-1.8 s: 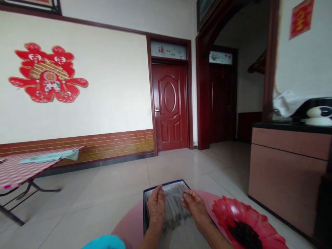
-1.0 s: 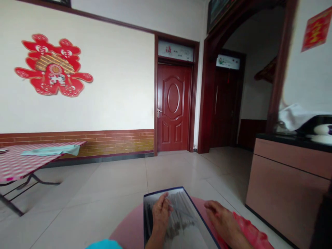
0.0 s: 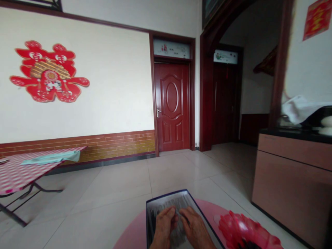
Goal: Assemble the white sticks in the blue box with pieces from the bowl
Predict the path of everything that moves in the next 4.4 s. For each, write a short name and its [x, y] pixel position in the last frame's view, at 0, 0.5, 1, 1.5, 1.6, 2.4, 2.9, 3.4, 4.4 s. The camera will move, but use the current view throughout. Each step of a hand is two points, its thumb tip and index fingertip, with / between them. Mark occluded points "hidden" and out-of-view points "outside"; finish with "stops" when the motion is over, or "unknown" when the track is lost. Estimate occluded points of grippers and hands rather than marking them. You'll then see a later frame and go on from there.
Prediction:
translucent white pen barrel: [178, 214] [177, 213] [178, 215] [174, 220] [177, 220] [184, 226] hidden hidden outside
left hand: [176, 207]/[177, 210] [177, 207]/[178, 205] [179, 210]/[181, 213] [172, 204]/[173, 213] [170, 204]/[172, 213] [181, 229]/[183, 225] outside outside/[179, 248] outside/[177, 248]
right hand: [183, 216]/[178, 219] [179, 217]/[174, 208] [177, 218]/[175, 208] [181, 212]/[175, 212] [184, 208]/[176, 212] [185, 214]/[186, 223] unknown

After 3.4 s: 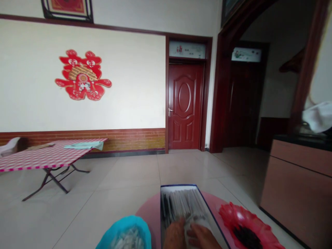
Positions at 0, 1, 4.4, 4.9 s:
blue plastic bowl: [126, 237] [126, 237] [224, 206] [223, 204]
blue box of white sticks: [188, 219] [188, 219] [188, 219] [177, 213]
translucent white pen barrel: hidden [193, 236] hidden [222, 214]
left hand: [180, 231]/[184, 221] [180, 220]/[183, 218] [207, 192]/[207, 187] unknown
right hand: [189, 221]/[185, 226] [190, 215]/[189, 224] [232, 216]/[234, 222] [222, 215]/[223, 219]

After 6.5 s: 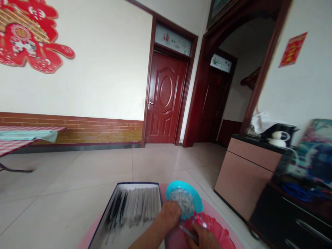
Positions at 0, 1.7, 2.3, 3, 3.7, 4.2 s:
translucent white pen barrel: [188, 232] hidden [146, 215] [151, 203] [148, 201] [148, 201]
right hand: [191, 237]/[191, 238] [183, 203]/[181, 203] [179, 199]/[180, 200] [159, 190]/[160, 187] [157, 191]/[157, 189] [156, 192]/[156, 190]

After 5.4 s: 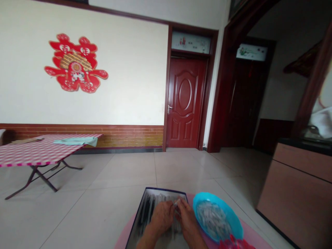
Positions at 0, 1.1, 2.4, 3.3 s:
translucent white pen barrel: [174, 206] [175, 210] [175, 214] [173, 215]
right hand: [178, 201]/[177, 198] [179, 199]/[178, 204] [180, 199]/[178, 209] [177, 200]/[174, 202]

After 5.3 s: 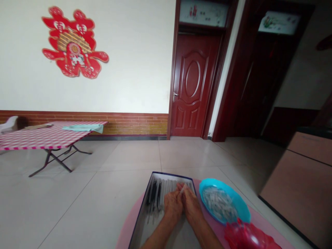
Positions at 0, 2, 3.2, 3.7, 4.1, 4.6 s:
blue box of white sticks: [169, 212] [169, 212] [169, 212] [169, 212] [169, 212] [173, 206]
translucent white pen barrel: [182, 190] [177, 198] [187, 189] [189, 187] [187, 186] [203, 190]
left hand: [180, 193]/[184, 197] [168, 210]/[166, 217] [174, 196]/[175, 194] [176, 194]/[176, 193] [178, 195]/[176, 197] [148, 185]/[149, 177]
right hand: [185, 185]/[179, 184] [186, 185]/[185, 185] [190, 183]/[188, 184] [186, 185]/[185, 184] [181, 187]/[180, 185] [197, 188]/[196, 188]

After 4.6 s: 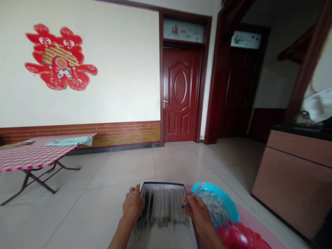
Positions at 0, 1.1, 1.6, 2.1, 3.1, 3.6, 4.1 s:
blue box of white sticks: [163, 216] [156, 213] stops
white pen with dark grip: hidden hidden hidden [151, 199] [152, 192] [144, 192] [144, 192]
left hand: [139, 197]/[140, 188] [152, 200]/[156, 199] [152, 201]/[156, 201] [146, 202]/[149, 202] [150, 201]/[154, 198] [147, 193]/[148, 189] [148, 188]/[147, 190]
right hand: [187, 194]/[187, 194] outside [156, 248]/outside [164, 212]/[160, 210] [166, 209]/[162, 202] [153, 207]/[146, 206] unknown

